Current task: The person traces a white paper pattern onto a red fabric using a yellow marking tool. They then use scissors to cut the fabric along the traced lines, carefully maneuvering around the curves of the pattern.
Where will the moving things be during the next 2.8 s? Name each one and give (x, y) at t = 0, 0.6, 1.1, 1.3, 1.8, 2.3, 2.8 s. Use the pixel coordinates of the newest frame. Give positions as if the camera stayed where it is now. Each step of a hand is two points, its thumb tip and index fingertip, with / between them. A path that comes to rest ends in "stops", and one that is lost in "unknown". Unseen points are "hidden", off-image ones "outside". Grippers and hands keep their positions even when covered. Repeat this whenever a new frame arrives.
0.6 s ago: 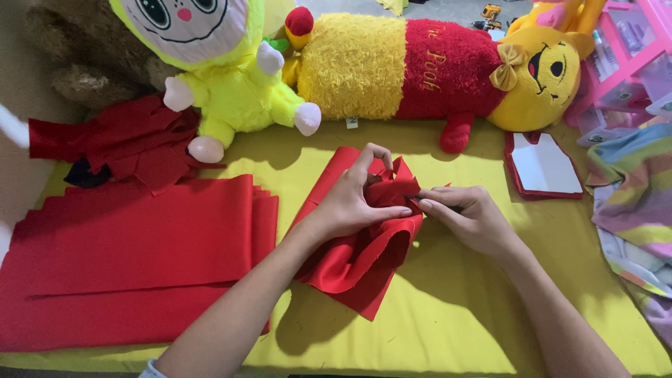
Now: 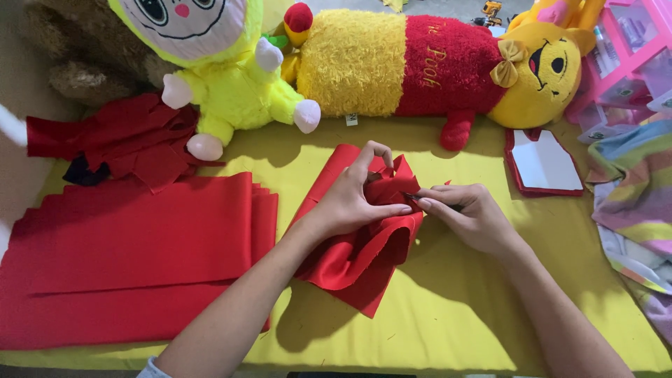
red fabric piece with traced lines: (362, 234) (362, 234) (362, 233) (365, 233) (376, 234) (389, 222) (386, 203)
small dark scissors: (428, 201) (430, 200) (434, 188) (444, 185) (443, 185) (466, 175) (482, 177)
left hand: (406, 212)/(393, 166) (407, 214)/(393, 165) (405, 209)/(390, 164) (408, 205)/(391, 158) (415, 215)/(408, 155) (398, 183)/(395, 118) (446, 218)/(411, 205)
right hand: (425, 203)/(407, 191) (425, 204)/(407, 192) (438, 196)/(423, 187) (451, 184)/(430, 180) (425, 193)/(424, 188) (452, 172)/(453, 168) (468, 172)/(469, 179)

